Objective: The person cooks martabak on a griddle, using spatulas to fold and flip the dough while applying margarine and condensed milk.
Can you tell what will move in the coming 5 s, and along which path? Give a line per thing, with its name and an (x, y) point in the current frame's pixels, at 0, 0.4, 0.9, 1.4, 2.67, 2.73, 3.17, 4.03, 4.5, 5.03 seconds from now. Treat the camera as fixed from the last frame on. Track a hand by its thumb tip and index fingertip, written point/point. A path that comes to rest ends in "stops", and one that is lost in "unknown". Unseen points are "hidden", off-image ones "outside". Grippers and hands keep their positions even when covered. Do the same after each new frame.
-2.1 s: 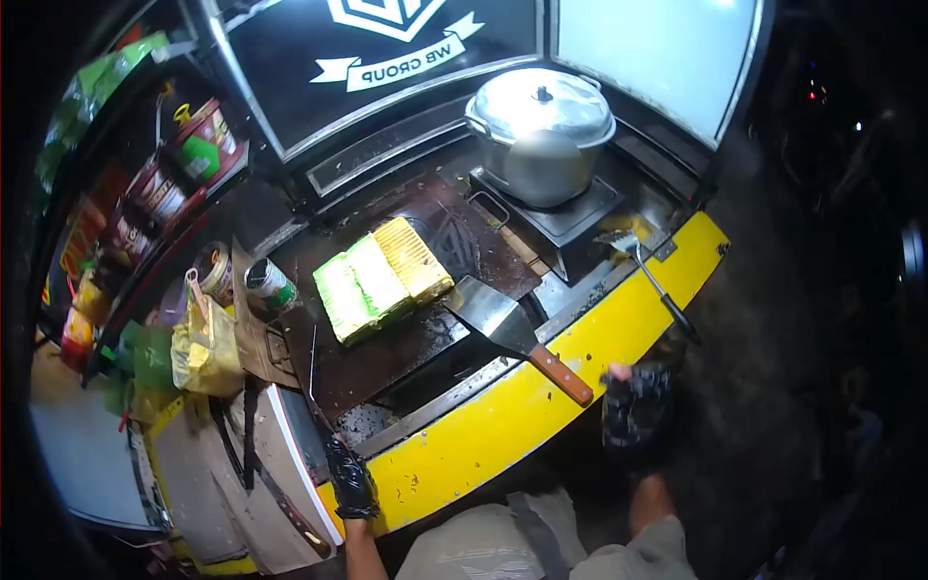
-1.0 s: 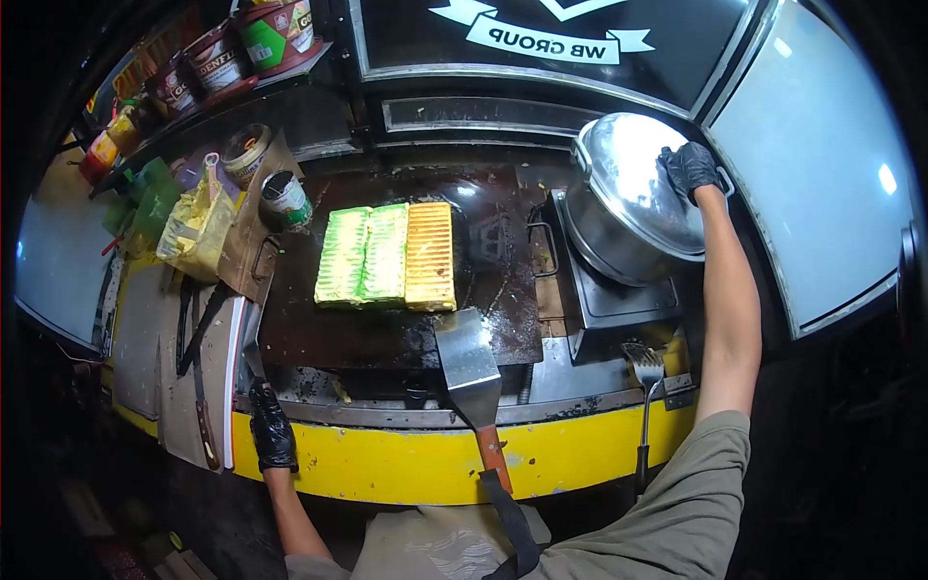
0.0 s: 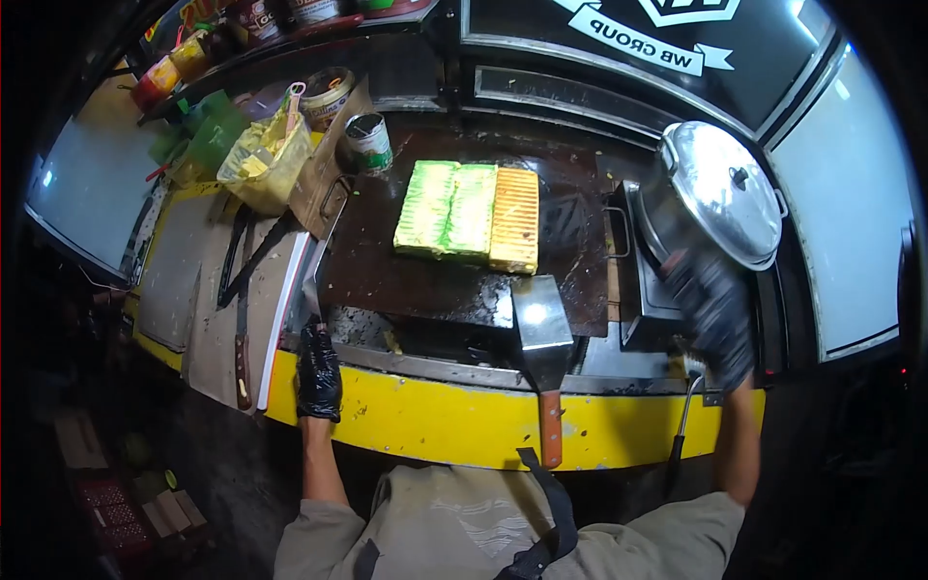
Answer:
wide metal spatula with orange-brown wooden handle: (545, 357) (550, 350) (582, 353) (584, 245) (489, 351) (480, 339) (453, 231) (437, 281) (440, 278) (473, 233)
long narrow metal spatula with dark wooden handle: (312, 283) (395, 250) (456, 240) hidden (405, 232) (404, 231) (405, 211) (402, 204) (399, 226) (397, 224)
green pandan bread slab: (447, 210) (447, 210) (447, 210) (447, 210) (447, 210) (447, 210) (450, 198) (437, 202) (447, 209) (464, 184)
left hand: (323, 340)/(318, 325) (377, 323)/(379, 292) (411, 293)/(424, 262) (424, 230)/(449, 219) (372, 274)/(377, 251) (373, 275)/(377, 251) (359, 238)/(365, 215) (347, 221)/(357, 202) (371, 271)/(379, 246) (392, 294)/(411, 285)
right hand: (677, 287)/(676, 264) (547, 429)/(557, 398) (622, 419)/(618, 423) (617, 302)/(612, 276) (524, 417)/(516, 420) (513, 397)/(505, 403) (449, 257)/(450, 245) (478, 323)/(460, 329) (443, 319)/(435, 315) (436, 282)/(450, 258)

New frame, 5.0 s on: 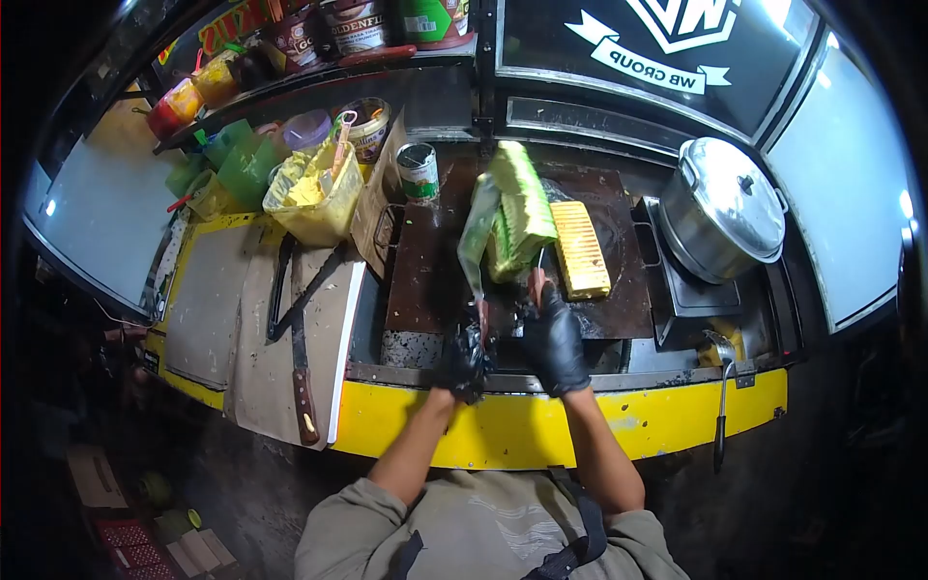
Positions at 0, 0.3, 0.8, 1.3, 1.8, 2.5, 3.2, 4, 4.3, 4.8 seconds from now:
wide metal spatula with orange-brown wooden handle: (539, 254) (505, 277) (543, 273) (580, 279) (662, 342) (643, 284) (647, 221) (589, 172) (645, 234) (697, 342)
long narrow metal spatula with dark wooden handle: (471, 249) (423, 313) (398, 323) (429, 267) (510, 303) (534, 309) (510, 336) (436, 350) (442, 343) (458, 342)
yellow ridged toast loaf: (580, 249) (580, 249) (580, 249) (580, 249) (580, 249) (571, 242) (559, 234) stops
green pandan bread slab: (518, 210) (469, 261) (470, 260) (496, 230) stops
left hand: (474, 315)/(485, 306) (406, 347)/(428, 364) (396, 377)/(419, 388) (428, 308)/(437, 305) (491, 386)/(496, 370) (536, 392)/(530, 366) (516, 424)/(513, 398) (461, 432)/(453, 404) (447, 408)/(466, 406) (451, 405)/(474, 416)
right hand: (522, 299)/(532, 277) (531, 369)/(521, 318) (565, 365)/(560, 325) (583, 368)/(593, 331) (672, 414)/(675, 392) (646, 371)/(653, 340) (674, 307)/(673, 273) (629, 195)/(611, 181) (690, 267)/(671, 254) (741, 395)/(733, 374)

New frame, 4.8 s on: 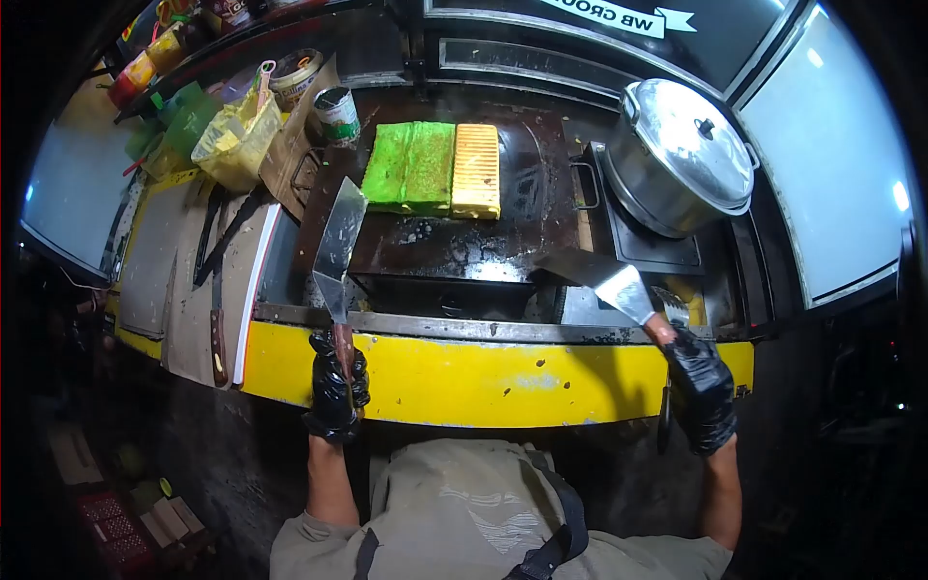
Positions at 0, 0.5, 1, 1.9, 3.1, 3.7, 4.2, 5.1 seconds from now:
wide metal spatula with orange-brown wooden handle: (621, 287) (561, 301) (459, 298) (417, 280) (339, 241) (315, 225) (459, 98) (550, 197)
long narrow metal spatula with dark wooden handle: (331, 273) (310, 291) (299, 292) (252, 302) (229, 346) (240, 320) (302, 216) (370, 192)
yellow ridged toast loaf: (476, 170) (476, 170) (476, 170) (476, 170) (476, 170) (476, 170) (476, 170) (505, 174)
green pandan bread slab: (410, 167) (410, 167) (410, 167) (410, 167) (410, 167) (410, 167) (410, 167) (437, 170)
left hand: (321, 340)/(349, 354) (296, 352)/(333, 358) (283, 350)/(321, 350) (252, 363)/(288, 352) (243, 406)/(265, 388) (245, 384)/(271, 369) (316, 272)/(315, 251) (369, 240)/(374, 244)
right hand: (682, 361)/(668, 332) (624, 372)/(607, 344) (500, 360)/(517, 336) (468, 343)/(477, 321) (409, 270)/(385, 256) (383, 262)/(361, 243) (532, 176)/(505, 141) (532, 281)/(550, 258)

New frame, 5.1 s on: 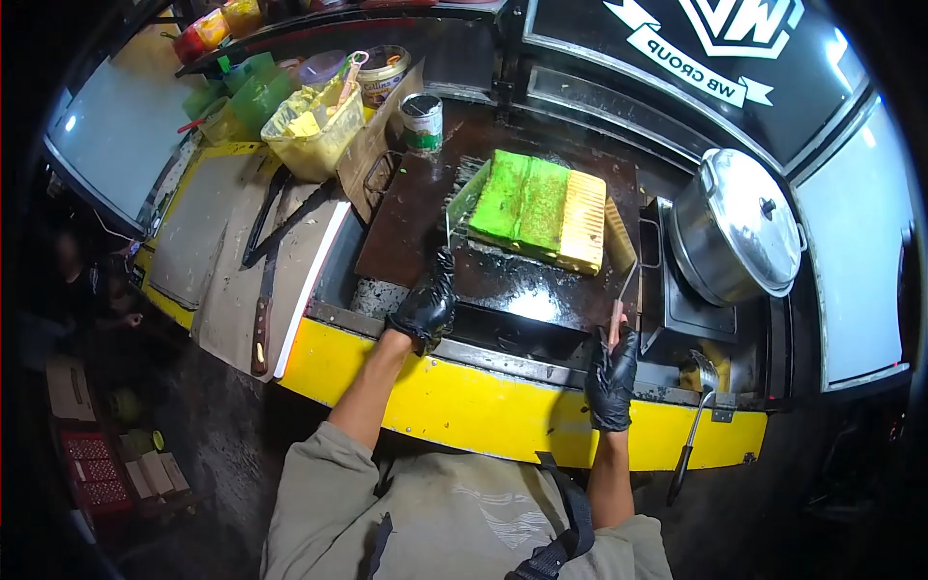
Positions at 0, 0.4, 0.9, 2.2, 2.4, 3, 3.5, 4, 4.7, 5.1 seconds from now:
wide metal spatula with orange-brown wooden handle: (631, 261) (591, 258) (642, 288) (646, 300) (599, 359) (524, 344) (455, 303) (424, 323) (396, 287) (540, 191)
long narrow metal spatula with dark wooden handle: (452, 215) (402, 216) (457, 230) (380, 248) (371, 264) (346, 242) (336, 218) (303, 225) (296, 233) (373, 229)
yellow ridged toast loaf: (583, 222) (533, 216) (590, 245) (563, 211) stops
green pandan bread slab: (518, 203) (468, 199) (527, 221) (499, 197) stops
left hand: (447, 264)/(445, 265) (381, 257)/(398, 264) (451, 303)/(453, 290) (360, 308)/(380, 300) (343, 314)/(372, 339) (302, 290)/(342, 296) (281, 265)/(324, 277) (256, 274)/(300, 278) (253, 285)/(291, 292) (342, 286)/(373, 279)
right hand: (601, 337)/(619, 317) (573, 346)/(589, 318) (619, 375)/(635, 353) (654, 392)/(667, 361) (634, 434)/(634, 408) (549, 435)/(546, 406) (467, 415)/(462, 375) (433, 423)/(425, 383) (417, 390)/(409, 348) (526, 324)/(543, 280)

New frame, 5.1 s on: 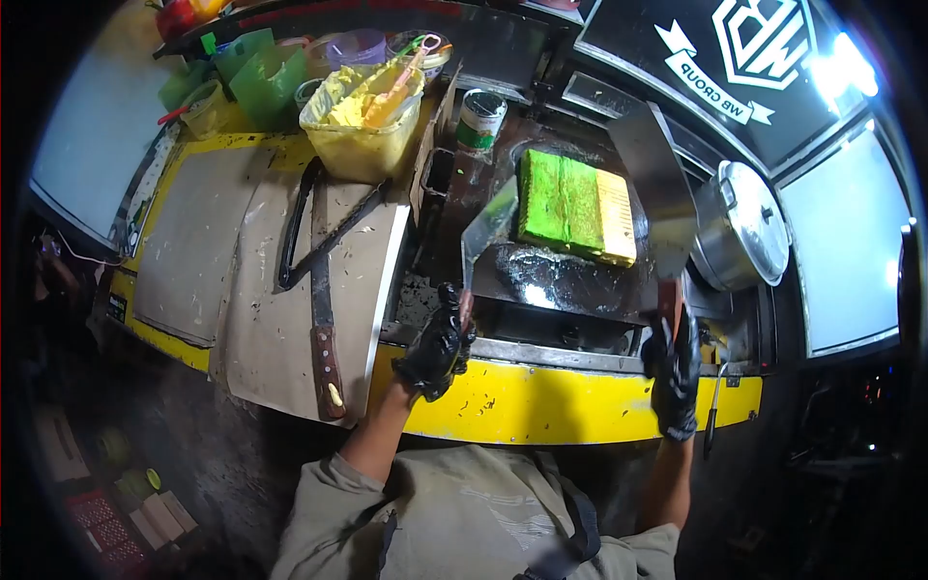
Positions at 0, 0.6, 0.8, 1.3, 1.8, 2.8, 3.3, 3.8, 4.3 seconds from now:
wide metal spatula with orange-brown wooden handle: (668, 225) (545, 179) (561, 182) (562, 172) (557, 146) (568, 113) (586, 95) (609, 143) (612, 138)
long narrow metal spatula with dark wooden handle: (473, 242) (388, 289) (384, 290) (391, 286) (402, 284) (416, 277) (434, 271) (450, 268) (455, 271)
left hand: (451, 308)/(466, 295) (361, 360)/(402, 343) (364, 363)/(405, 345) (364, 358)/(413, 345) (376, 351)/(418, 338) (389, 344)/(430, 338) (408, 334)/(445, 345) (419, 329)/(452, 349) (422, 333)/(456, 354)
right hand: (662, 334)/(671, 297) (626, 183)/(593, 176) (638, 175)/(607, 166) (640, 172)/(608, 163) (627, 147)/(602, 137) (622, 118)/(604, 108) (644, 124)/(625, 105) (648, 157)/(646, 159) (644, 155)/(645, 161)

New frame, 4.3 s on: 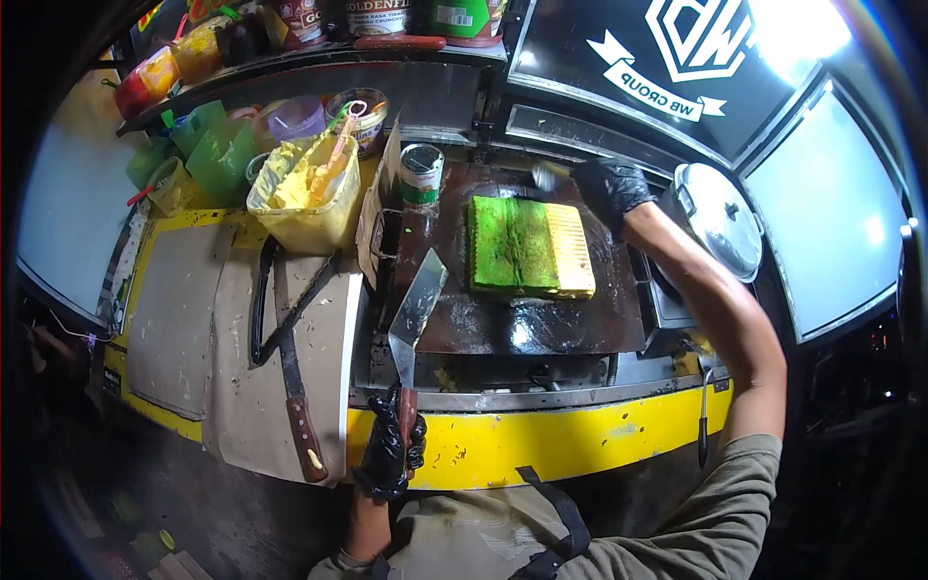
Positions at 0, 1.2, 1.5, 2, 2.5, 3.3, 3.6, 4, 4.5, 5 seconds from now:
wide metal spatula with orange-brown wooden handle: (548, 174) (503, 176) (500, 157) (543, 179) (595, 196) (665, 343) (678, 377) (661, 370) (645, 380) (606, 373)
long narrow metal spatula with dark wooden handle: (403, 338) (388, 349) (386, 351) (402, 343) (428, 341) (459, 326) (486, 314) (473, 325) (447, 328) (453, 327)
left hand: (379, 400)/(416, 414) (363, 413)/(409, 420) (365, 419)/(411, 433) (374, 402)/(415, 425) (401, 398)/(435, 415) (426, 390)/(447, 389) (448, 379)/(467, 382) (435, 391)/(462, 398) (407, 395)/(442, 400) (414, 390)/(443, 382)
right hand: (583, 186)/(586, 191) (542, 181)/(538, 181) (534, 156)/(529, 155) (590, 191)/(577, 183) (632, 211)/(631, 210) (682, 391)/(684, 374) (697, 443)/(701, 423) (690, 428)/(689, 411) (673, 442)/(672, 427) (627, 453)/(629, 430)

